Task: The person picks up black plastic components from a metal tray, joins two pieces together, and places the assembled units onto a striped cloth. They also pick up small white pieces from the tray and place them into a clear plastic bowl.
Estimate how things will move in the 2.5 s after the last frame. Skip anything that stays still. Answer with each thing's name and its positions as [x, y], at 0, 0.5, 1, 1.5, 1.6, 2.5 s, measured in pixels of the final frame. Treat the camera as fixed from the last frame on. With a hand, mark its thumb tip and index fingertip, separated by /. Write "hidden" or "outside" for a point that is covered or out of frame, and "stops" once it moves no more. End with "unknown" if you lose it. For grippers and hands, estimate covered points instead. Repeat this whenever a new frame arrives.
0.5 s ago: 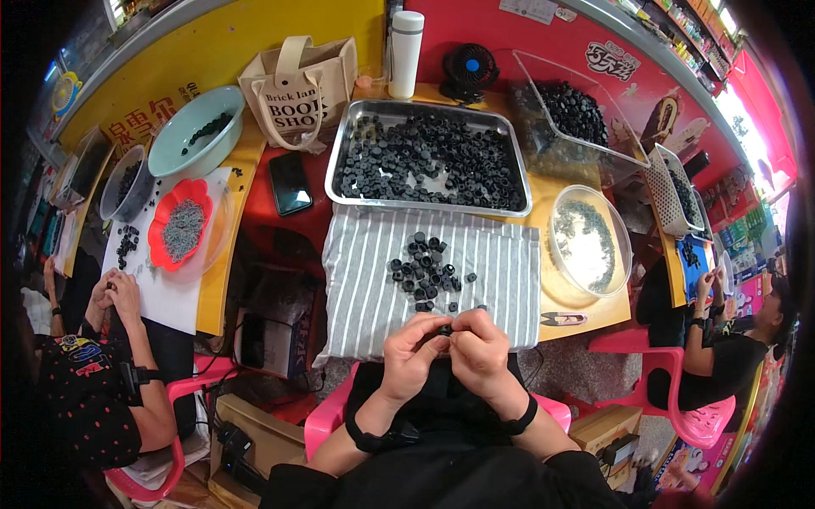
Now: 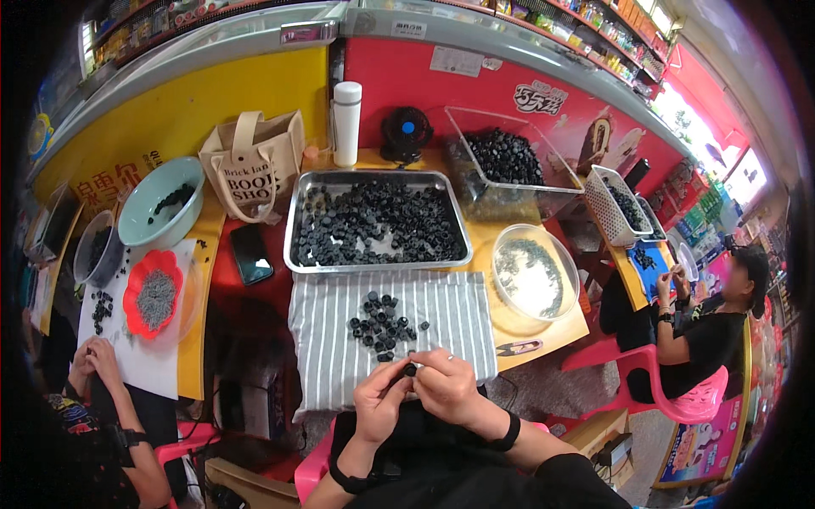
small black plastic cap: hidden hidden [406, 319] [405, 374] [402, 372] [391, 371]
left hand: [408, 381]/[411, 358] [414, 378]/[419, 366] [410, 375]/[416, 371] [397, 373]/[407, 361] [393, 371]/[402, 359] [382, 373]/[388, 361]
right hand: [416, 378]/[424, 379] [524, 198]/[527, 191] [414, 321]/[408, 311] [416, 383]/[412, 374] [420, 375]/[415, 366] [511, 293]/[512, 287]

